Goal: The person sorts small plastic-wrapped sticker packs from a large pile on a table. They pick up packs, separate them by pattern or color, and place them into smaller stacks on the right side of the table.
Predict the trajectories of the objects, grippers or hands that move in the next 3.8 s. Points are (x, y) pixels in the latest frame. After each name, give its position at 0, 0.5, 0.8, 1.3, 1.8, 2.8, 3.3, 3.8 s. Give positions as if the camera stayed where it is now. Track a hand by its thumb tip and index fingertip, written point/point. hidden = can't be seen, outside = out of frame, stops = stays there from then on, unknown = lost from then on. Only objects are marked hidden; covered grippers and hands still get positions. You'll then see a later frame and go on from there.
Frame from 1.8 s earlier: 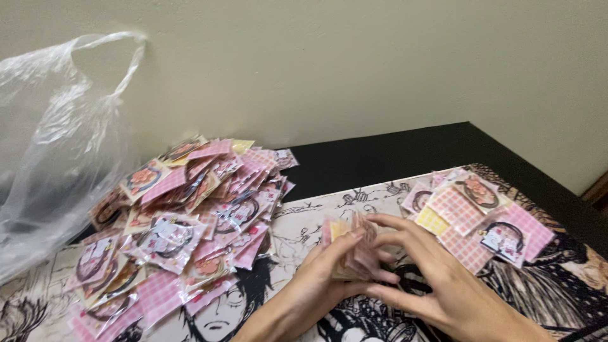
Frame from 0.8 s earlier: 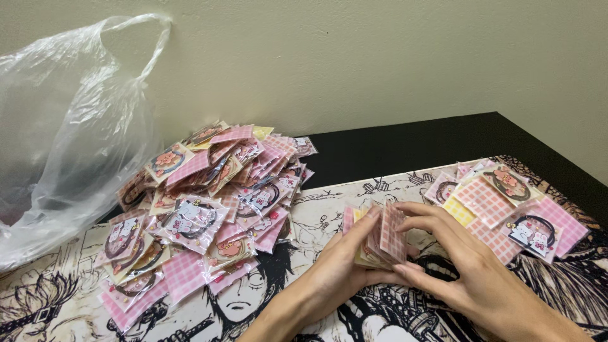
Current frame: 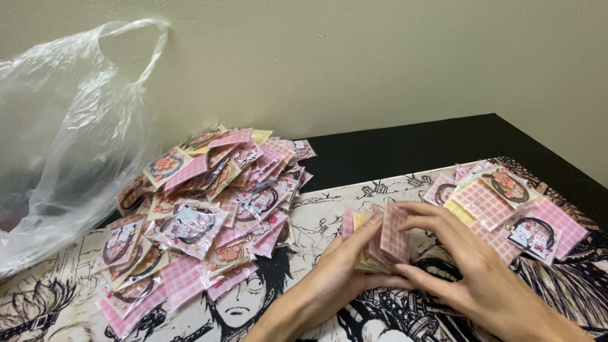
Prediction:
salmon checkered sticker pack: (395, 233) (497, 174) (491, 184) (498, 187) stops
left hand: (369, 218)/(402, 224) (373, 216)/(397, 230) (373, 218)/(394, 232) (376, 216)/(411, 233) (367, 214)/(399, 226) (367, 215)/(401, 228) stops
right hand: (405, 276)/(404, 228) (488, 203)/(516, 172) (472, 211)/(492, 184) (371, 281)/(379, 234) (381, 277)/(385, 232) stops

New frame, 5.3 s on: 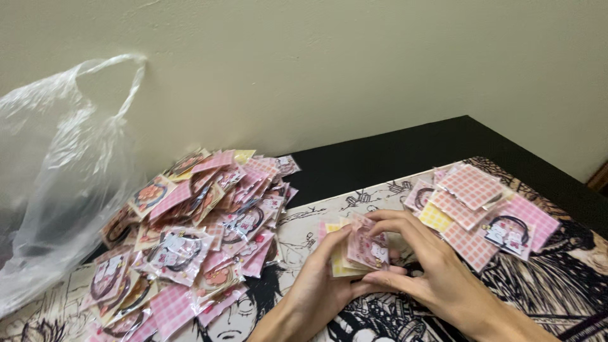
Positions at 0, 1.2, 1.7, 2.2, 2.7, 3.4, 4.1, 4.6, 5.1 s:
pink white-cat sticker pack: (368, 246) (439, 208) stops
cream pink-bear sticker pack: hidden (362, 247) (356, 257) (356, 255) (360, 249) (444, 194) (390, 228) stops
left hand: (345, 226)/(378, 233) (349, 231)/(381, 235) (350, 225)/(385, 236) (339, 227)/(377, 230) (341, 223)/(377, 227) (333, 218)/(359, 226) (347, 224)/(376, 228) stops
right hand: (367, 280)/(368, 233) (383, 279)/(383, 229) (379, 290)/(371, 239) (380, 292)/(373, 242) (379, 284)/(374, 235) (436, 212)/(463, 185) (424, 226)/(408, 209) (433, 232)/(411, 213) (435, 232)/(406, 209)

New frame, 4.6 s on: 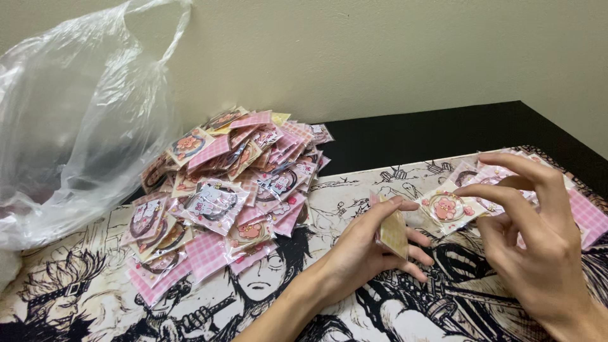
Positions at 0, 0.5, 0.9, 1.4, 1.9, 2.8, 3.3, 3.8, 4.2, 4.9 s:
yellow checkered sticker pack: (394, 231) (395, 230) (397, 232) (402, 237) (406, 231) (482, 187) stops
pink checkered sticker pack: hidden hidden hidden hidden (382, 228) (432, 222) (413, 229) stops
left hand: (391, 195)/(419, 206) (391, 196)/(420, 207) (400, 200)/(420, 213) (409, 211)/(430, 222) (380, 196)/(421, 217) (385, 201)/(426, 228) (411, 227)/(428, 236) (413, 228)/(427, 240) (413, 229)/(426, 237) (417, 229)/(431, 238)
right hand: (484, 216)/(464, 193) (487, 216)/(459, 188) (409, 272)/(408, 215) (408, 280)/(406, 223) (409, 275)/(409, 225) (463, 210)/(498, 189) (419, 264)/(425, 222) (425, 267)/(429, 216) stops

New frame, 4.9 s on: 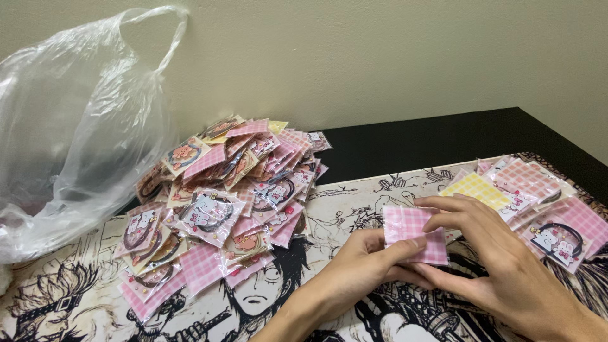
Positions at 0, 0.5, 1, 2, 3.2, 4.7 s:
pink checkered sticker pack: (415, 236) (417, 236) (429, 220) (507, 190) (501, 198) (501, 198)
left hand: (418, 238)/(432, 247) (419, 239)/(432, 251) (419, 235)/(431, 241) (416, 236)/(425, 232) (291, 145)/(313, 132) (308, 192)/(285, 151)
right hand: (425, 275)/(428, 225) (429, 275)/(431, 223) (433, 258)/(443, 213) (477, 215)/(497, 188) (282, 173)/(259, 135) (301, 151)/(305, 144)

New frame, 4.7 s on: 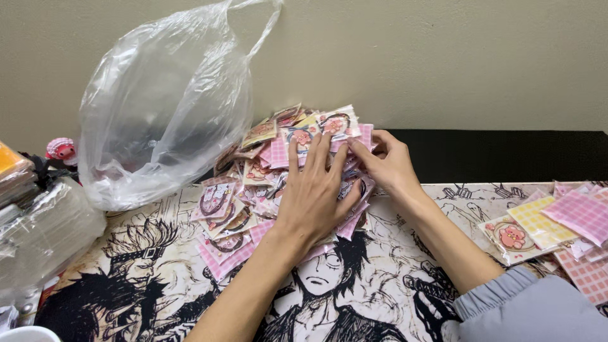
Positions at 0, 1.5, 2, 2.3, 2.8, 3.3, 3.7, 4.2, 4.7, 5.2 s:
thick bunch of sticker packs: (342, 133) (363, 143) (357, 147) (356, 154) (356, 154) (359, 155) (361, 154) (361, 155) (391, 136) (442, 153)
left hand: (358, 184)/(341, 141) (367, 193)/(351, 133) (360, 192)/(324, 125) (360, 198)/(335, 130) (357, 200)/(338, 131) (358, 199)/(338, 131) (359, 202)/(342, 132) (361, 201)/(342, 132) (351, 191)/(326, 131) (348, 156)/(323, 123)
right hand: (354, 143)/(357, 137) (360, 145)/(356, 149) (348, 151)/(350, 147) (342, 163)/(345, 157) (340, 169)/(360, 149) (345, 164)/(393, 122) (344, 161)/(362, 139) (341, 164)/(345, 149) (376, 143)/(380, 132) (432, 165)/(431, 157)

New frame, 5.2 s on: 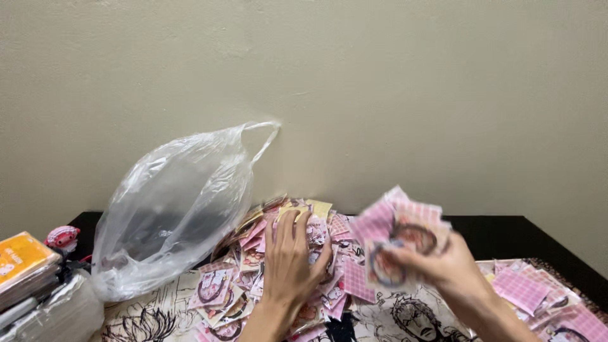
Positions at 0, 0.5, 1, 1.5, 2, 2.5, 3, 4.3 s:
thick bunch of sticker packs: (401, 237) (413, 307) (401, 297) (379, 310) (387, 305) (387, 303) (388, 318) (389, 320)
left hand: (327, 241)/(305, 213) (392, 283)/(390, 269) (411, 295)/(408, 279) (394, 292)/(394, 284) (399, 300)/(403, 291) (403, 303)/(401, 288) (408, 323)/(404, 314) (404, 322)/(384, 272)
right hand: (395, 248)/(393, 241) (409, 328)/(407, 301) (391, 326)/(398, 267) outside/(391, 265) outside/(387, 268) outside/(405, 258) outside/(379, 276) outside/(385, 283)

